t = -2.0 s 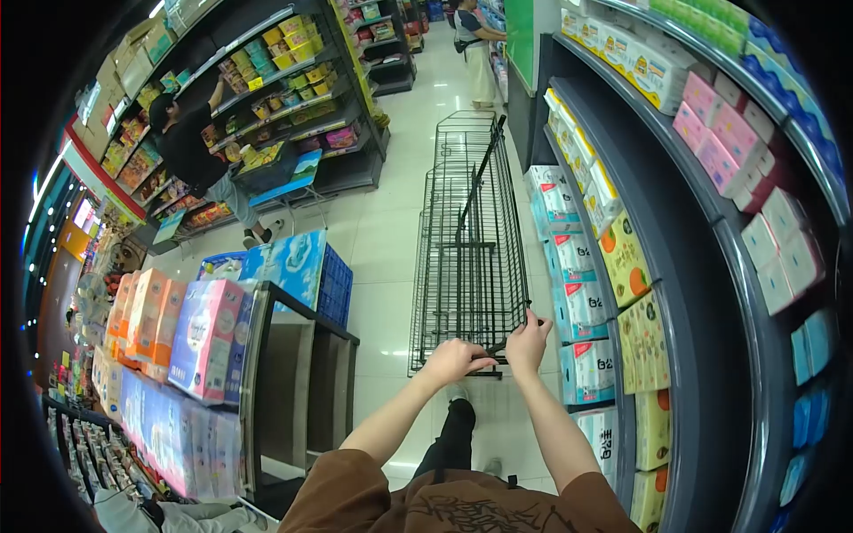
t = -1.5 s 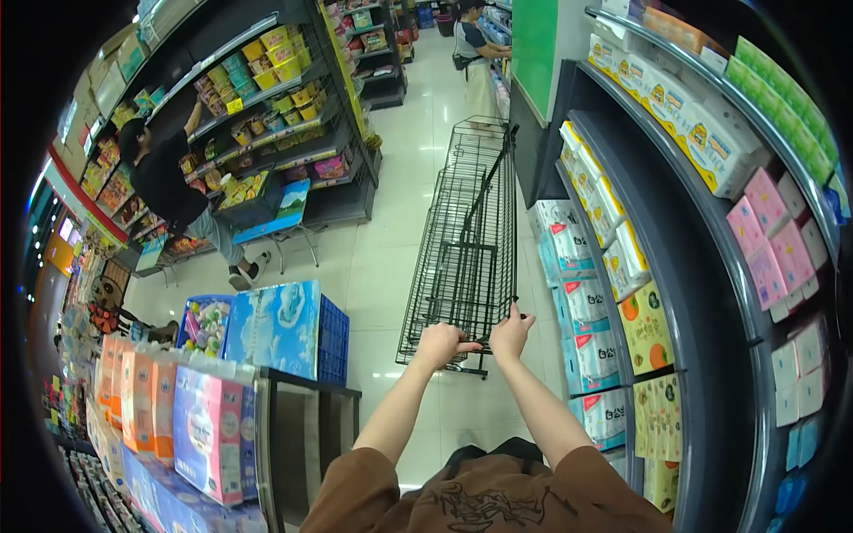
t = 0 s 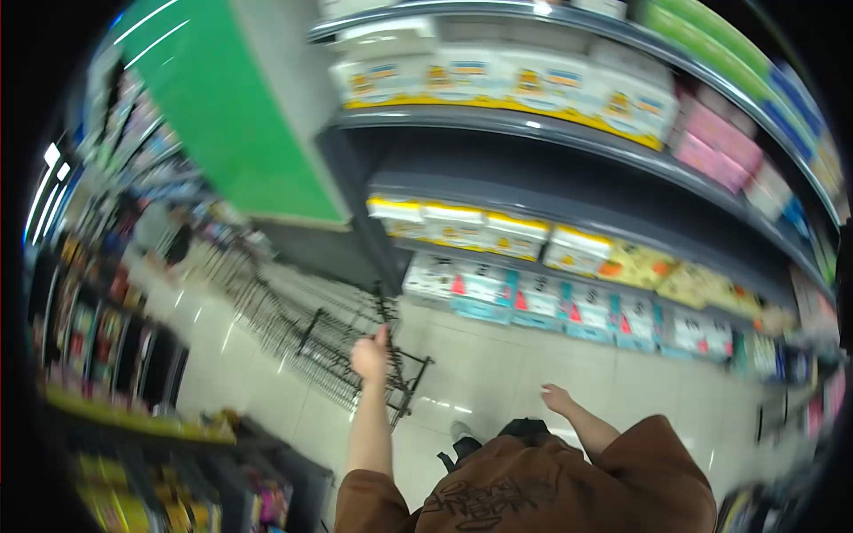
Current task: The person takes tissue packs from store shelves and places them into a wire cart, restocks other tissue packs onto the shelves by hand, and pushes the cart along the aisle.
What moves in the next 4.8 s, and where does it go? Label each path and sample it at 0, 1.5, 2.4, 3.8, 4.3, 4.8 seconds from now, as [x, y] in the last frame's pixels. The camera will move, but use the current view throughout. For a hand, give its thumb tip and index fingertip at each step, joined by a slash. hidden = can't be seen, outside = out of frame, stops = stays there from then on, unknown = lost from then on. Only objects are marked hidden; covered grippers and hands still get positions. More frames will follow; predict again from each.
left hand: [384, 328]/[372, 346] [630, 409]/[627, 407] [742, 408]/[737, 407] [775, 434]/[771, 437] [763, 474]/[759, 476] [758, 474]/[754, 475]
right hand: [541, 394]/[542, 385] [667, 522]/[662, 521] [713, 504]/[709, 505] unknown

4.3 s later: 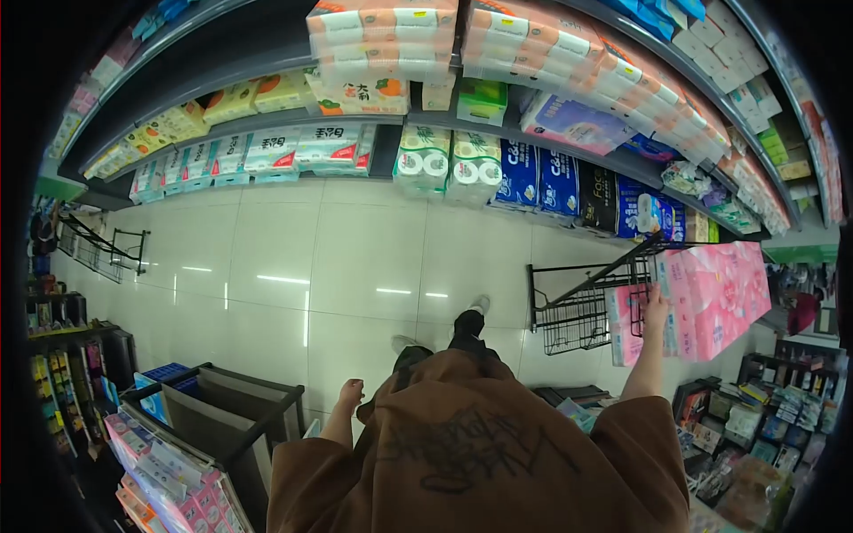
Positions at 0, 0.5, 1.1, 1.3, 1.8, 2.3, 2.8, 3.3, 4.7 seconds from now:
black wire cart: [606, 304] [579, 320] [544, 277] [515, 266] [412, 260] [276, 232] [176, 215] [144, 217] [111, 214]
pink floral tissue pack: [706, 301] [677, 322] [641, 258] [607, 242] [462, 227] hidden hidden hidden [83, 207]
pink floral tissue pack: [750, 280] [722, 303] [677, 223] [648, 201] [498, 189] hidden hidden hidden [84, 200]
pink floral tissue pack: [626, 324] [596, 344] [557, 297] [527, 286] [417, 270] hidden hidden hidden [114, 231]
left hand: [361, 381]/[363, 381] [332, 372]/[335, 370] [261, 328]/[265, 329] [244, 330]/[249, 331] [199, 340]/[205, 341] [166, 317]/[172, 320] [123, 267]/[128, 268] [118, 289]/[122, 292] [96, 217]/[98, 218]
right hand: [656, 283]/[649, 285] [618, 297]/[608, 307] [573, 223]/[565, 245] [536, 204]/[531, 231] [381, 198]/[395, 221] [201, 169]/[219, 178] [135, 161]/[148, 160] [117, 168]/[128, 166] [96, 195]/[101, 203]

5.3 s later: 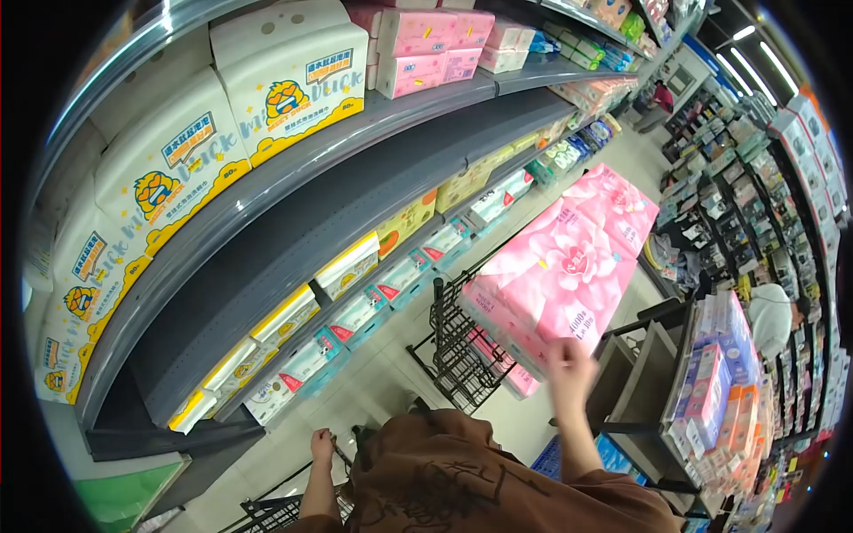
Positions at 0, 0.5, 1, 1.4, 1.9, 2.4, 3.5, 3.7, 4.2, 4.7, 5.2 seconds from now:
pink floral tissue pack: [553, 280] [552, 280] [534, 304] [324, 341] [166, 381] [169, 366] [178, 394] stops
pink floral tissue pack: [507, 326] [507, 326] [507, 326] [507, 326] [507, 326] [507, 326] [538, 297] [548, 315] [450, 349] [181, 420] [155, 401]
left hand: [330, 431]/[329, 428] [365, 388]/[366, 386] [459, 373]/[446, 347] [302, 428]/[301, 415] [146, 414]/[153, 412] [153, 378]/[162, 364] [330, 396]/[334, 390] [369, 381]/[375, 373] [327, 397]/[350, 374] [200, 523]/[195, 491] [168, 429]/[165, 417]
right hand: [556, 343]/[558, 343] [594, 309]/[594, 304] [582, 362]/[589, 339] [401, 386]/[403, 330] [262, 405]/[249, 385] [418, 391]/[407, 375] [577, 325]/[560, 322] [595, 346]/[574, 342] [534, 371]/[512, 370] [227, 386]/[225, 386] [234, 381]/[236, 372]

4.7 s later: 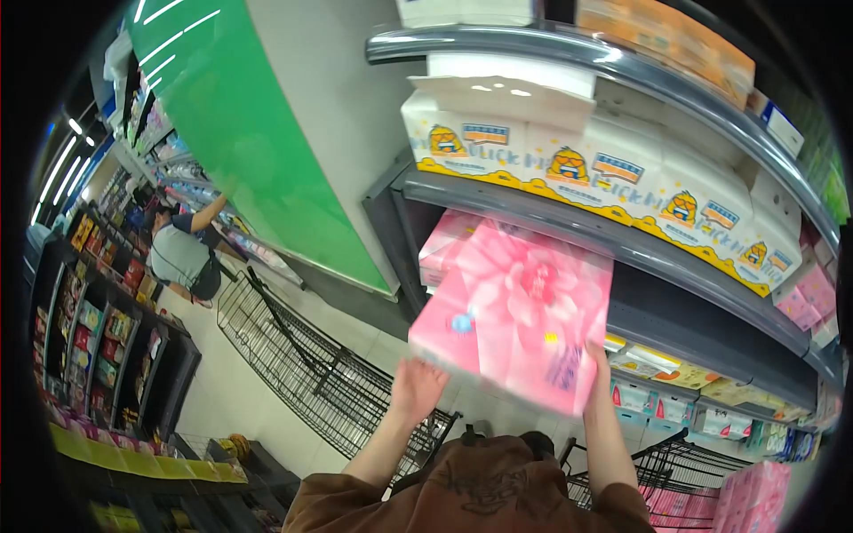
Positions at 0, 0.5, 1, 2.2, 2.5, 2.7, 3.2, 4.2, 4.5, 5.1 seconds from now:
pink floral tissue pack: [517, 309] [493, 267] [481, 237] stops
pink floral tissue pack: [762, 496] [762, 496] [762, 496] [765, 508] [746, 526] outside [690, 519] [595, 289] [594, 292] [601, 294]
left hand: [414, 356]/[440, 340] [497, 297]/[495, 287] [519, 312]/[515, 313] [523, 449]/[517, 444] [644, 484]/[644, 481] [687, 524]/[681, 528] [667, 528]/[673, 488] [454, 531]/[530, 527] outside [762, 518]/outside
right hand: [594, 346]/[573, 339] [581, 344]/[572, 337] [600, 459]/[594, 452] outside outside outside outside [643, 314]/[638, 312] [641, 343]/[661, 332] [670, 505]/[678, 498]

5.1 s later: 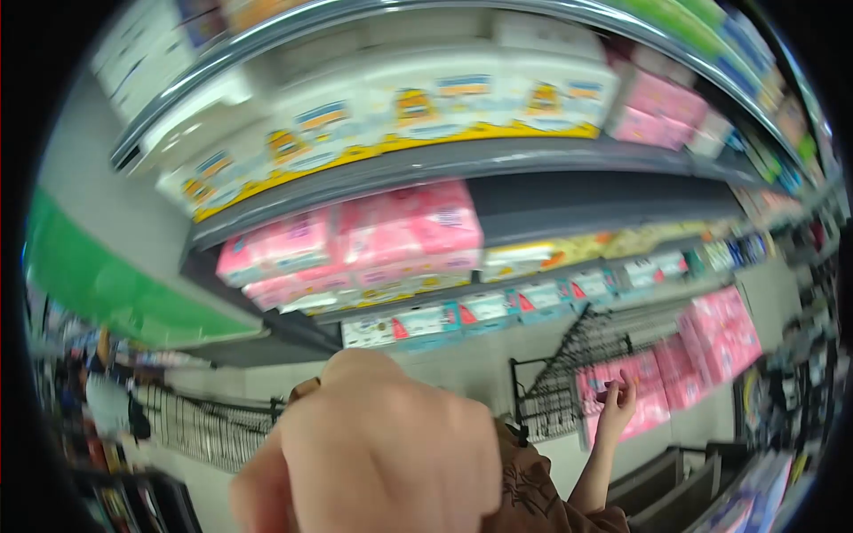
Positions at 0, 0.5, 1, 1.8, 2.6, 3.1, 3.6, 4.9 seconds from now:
pink floral tissue pack: [722, 333] [722, 333] [721, 332] [673, 403] [417, 269] [403, 227] [412, 213] [412, 213]
pink floral tissue pack: [624, 397] [624, 397] [624, 397] [624, 397] [624, 397] [624, 397] [624, 397] [637, 417]
left hand: outside [560, 419]/[563, 420] [540, 421]/[544, 421] [661, 410]/[648, 408] [441, 341]/[435, 330] [408, 234]/[416, 240] [538, 399]/[538, 399] [548, 457]/[543, 454]
right hand: [614, 383]/[620, 372] [678, 400]/[675, 403] [718, 373]/[716, 379] [681, 469]/[673, 458] [505, 290]/[501, 274] [517, 421]/[522, 410] [522, 527]/[516, 529] [651, 432]/[642, 429]

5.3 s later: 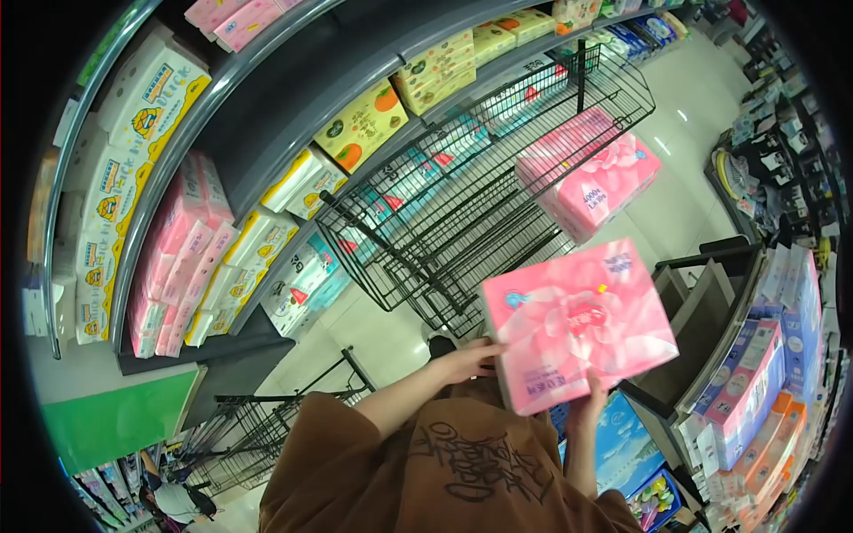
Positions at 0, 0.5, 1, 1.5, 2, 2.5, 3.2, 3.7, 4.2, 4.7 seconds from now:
pink floral tissue pack: [580, 324] [478, 229] [256, 166] [260, 147] [246, 158] stops
pink floral tissue pack: [589, 171] [589, 171] [589, 171] [589, 171] [589, 171] [591, 169] [623, 257] [557, 184] [270, 166] [234, 150]
left hand: [504, 346]/[510, 343] [389, 330]/[404, 300] [241, 197]/[254, 184] [248, 161]/[260, 156] [363, 362]/[362, 362] [438, 359]/[438, 355] [583, 268]/[577, 266] [492, 277]/[456, 215] [216, 267]/[226, 257] [237, 380]/[231, 371]
right hand: [596, 375]/[593, 361] [553, 311]/[540, 285] [347, 295]/[344, 263] [526, 451]/[528, 454] [565, 313]/[563, 317] [602, 212]/[599, 219] [671, 324]/[655, 316] [643, 239]/[610, 229] [307, 146]/[311, 140] [292, 199]/[290, 188]

